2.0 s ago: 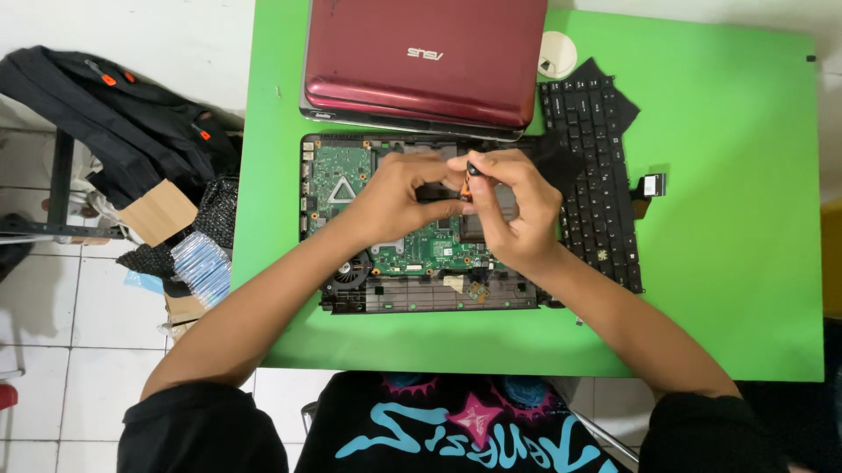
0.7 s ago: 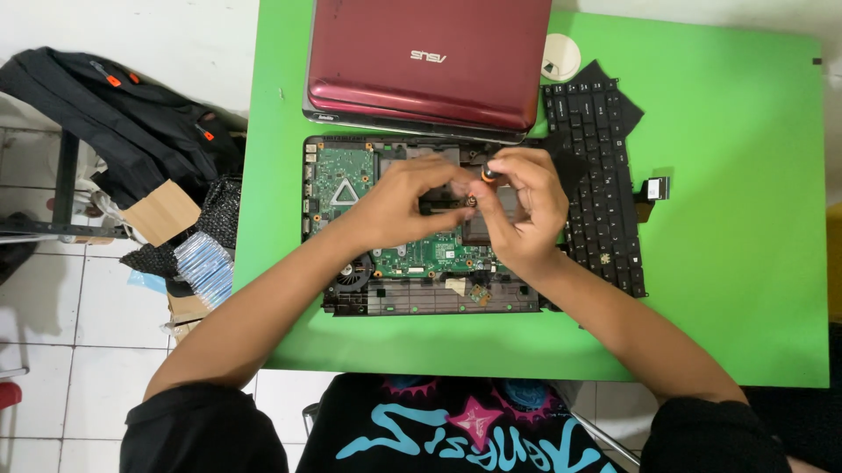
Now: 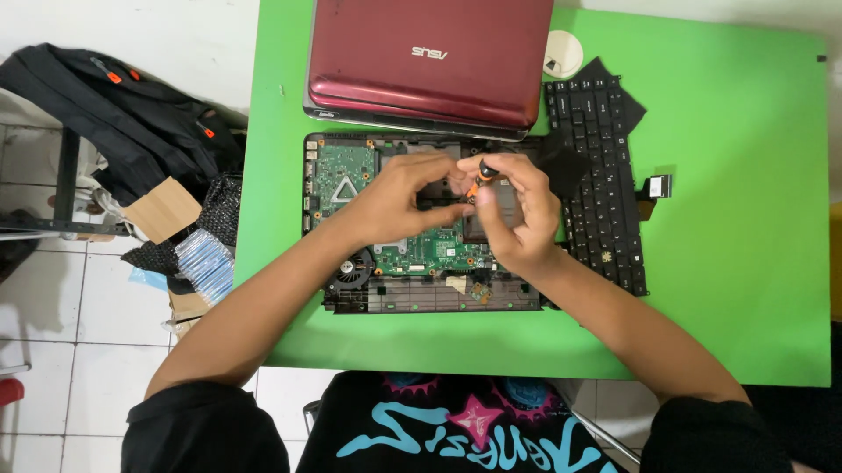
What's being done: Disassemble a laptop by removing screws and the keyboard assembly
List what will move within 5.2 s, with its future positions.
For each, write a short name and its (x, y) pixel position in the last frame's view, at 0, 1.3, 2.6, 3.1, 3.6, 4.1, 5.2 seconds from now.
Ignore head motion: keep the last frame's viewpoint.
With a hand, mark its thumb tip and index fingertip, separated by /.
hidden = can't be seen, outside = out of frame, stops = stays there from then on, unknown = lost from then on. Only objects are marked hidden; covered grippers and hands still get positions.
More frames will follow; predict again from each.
orange and black screwdriver: (480, 183) (520, 161) (500, 158) (412, 151) (509, 186) (483, 226) (485, 244)
left hand: (466, 210)/(466, 191) (461, 204)/(458, 202) (417, 131)/(430, 125) (397, 124)/(414, 112) (456, 248)/(459, 195) (456, 236)/(458, 195) (457, 236)/(457, 194)
right hand: (479, 187)/(485, 158) (543, 149)/(580, 115) (520, 140)/(561, 105) (408, 147)/(432, 108) (509, 178)/(541, 145) (472, 230)/(495, 200) (477, 248)/(508, 226)

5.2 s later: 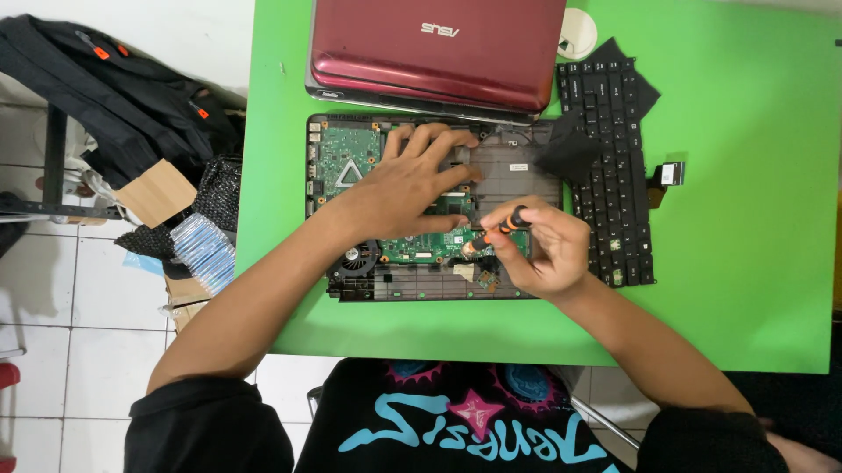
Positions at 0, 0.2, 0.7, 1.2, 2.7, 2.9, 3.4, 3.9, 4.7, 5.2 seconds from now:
orange and black screwdriver: (499, 231) (488, 232) (489, 233) (473, 228) (482, 228) (478, 232) (477, 244) (479, 239) (479, 242) (485, 244)
left hand: (467, 222)/(468, 179) (466, 222)/(467, 178) (467, 222)/(467, 179) (450, 232)/(481, 226) (467, 254)/(481, 246) (468, 255)/(471, 238) (467, 266)/(462, 245) (470, 264)/(453, 237) (473, 271)/(473, 260) (476, 275)/(473, 256)
right hand: (490, 235)/(524, 213) (480, 238)/(507, 216) (478, 239)/(503, 220) (461, 234)/(479, 212) (479, 227)/(491, 211) (473, 233)/(482, 222) (469, 248)/(480, 240) (477, 249)/(489, 232) (456, 244)/(480, 239) (454, 251)/(487, 242)

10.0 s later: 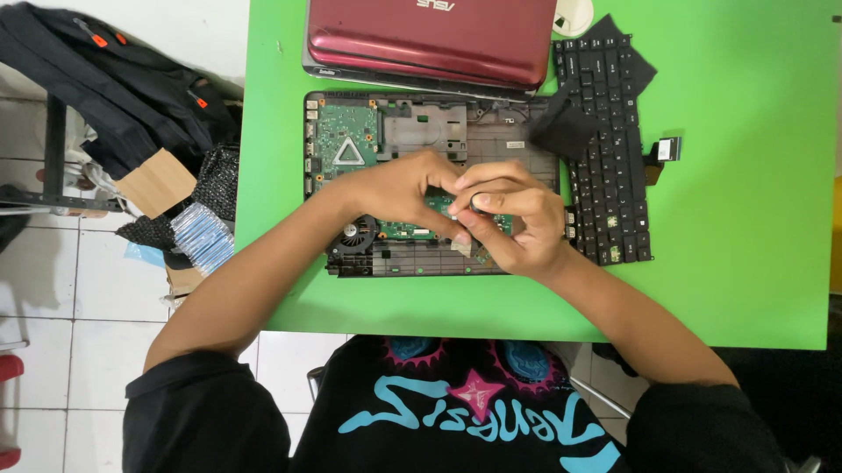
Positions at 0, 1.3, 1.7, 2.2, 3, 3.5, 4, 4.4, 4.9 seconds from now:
orange and black screwdriver: (474, 208) (477, 205) (469, 211) (472, 205) (475, 192) (476, 197) (479, 187) (507, 174) (482, 187)
left hand: (469, 246)/(475, 232) (477, 243)/(466, 219) (464, 245)/(464, 227) (459, 240)/(452, 224) (471, 229)/(473, 219) (469, 231)/(467, 218) (469, 226)/(469, 207) (466, 224)/(474, 201) (464, 227)/(468, 215)
right hand: (454, 214)/(470, 207) (464, 211)/(477, 195) (467, 215)/(464, 201) (466, 208)/(466, 181) (475, 200)/(483, 154) (463, 208)/(485, 165) (465, 200)/(482, 160) (506, 176)/(541, 138) (474, 197)/(496, 162)

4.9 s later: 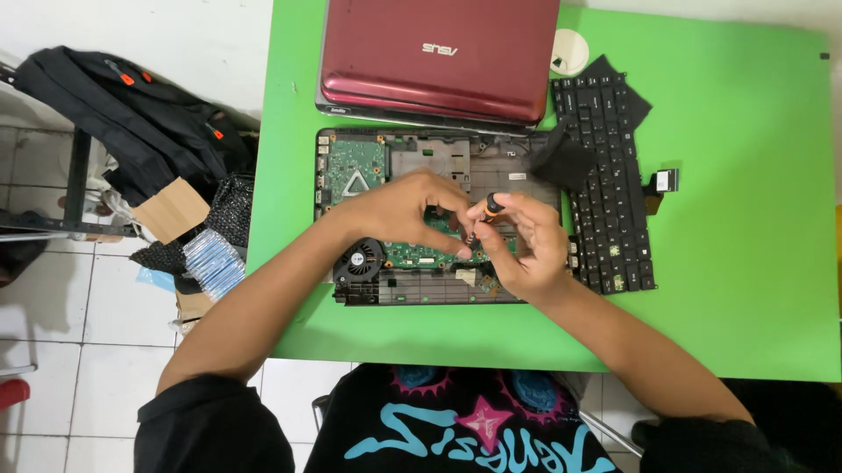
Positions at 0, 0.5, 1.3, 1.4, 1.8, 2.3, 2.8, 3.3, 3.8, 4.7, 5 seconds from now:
orange and black screwdriver: (485, 217) (482, 218) (464, 281) (467, 268) (469, 251) (470, 232) (469, 237) (478, 224) (474, 228) (479, 222) (478, 221)
left hand: (468, 256)/(473, 244) (468, 258)/(470, 245) (459, 283)/(462, 271) (461, 278)/(460, 266) (464, 272)/(471, 260) (462, 262)/(451, 242) (463, 262)/(460, 245) (460, 256)/(472, 245) (465, 258)/(480, 243) (467, 257)/(478, 240) (467, 257)/(471, 240)
right hand: (478, 226)/(499, 193) (473, 228)/(492, 199) (456, 290)/(462, 291) (459, 275)/(465, 273) (460, 256)/(472, 245) (462, 243)/(465, 222) (458, 252)/(471, 224) (471, 233)/(472, 197) (470, 232)/(475, 200) (476, 229)/(484, 195) (470, 233)/(486, 199)

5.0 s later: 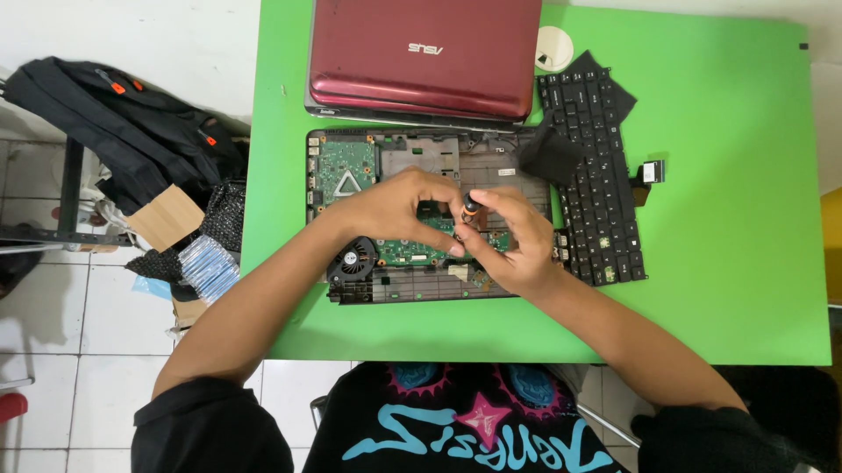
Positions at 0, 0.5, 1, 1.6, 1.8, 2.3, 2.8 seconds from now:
orange and black screwdriver: (468, 215) (487, 209) (521, 184) (523, 178) (520, 179) (522, 176) (541, 172)
left hand: (459, 252)/(463, 234) (463, 229)/(473, 225) (459, 232)/(463, 228) (474, 209)/(487, 204) (472, 209)/(486, 202) (474, 202)/(482, 198) (463, 198)/(476, 192)
right hand: (461, 228)/(475, 193) (480, 218)/(503, 177) (536, 182)/(577, 152) (538, 175)/(575, 144) (536, 176)/(578, 144) (540, 170)/(581, 142) (553, 156)/(595, 113)

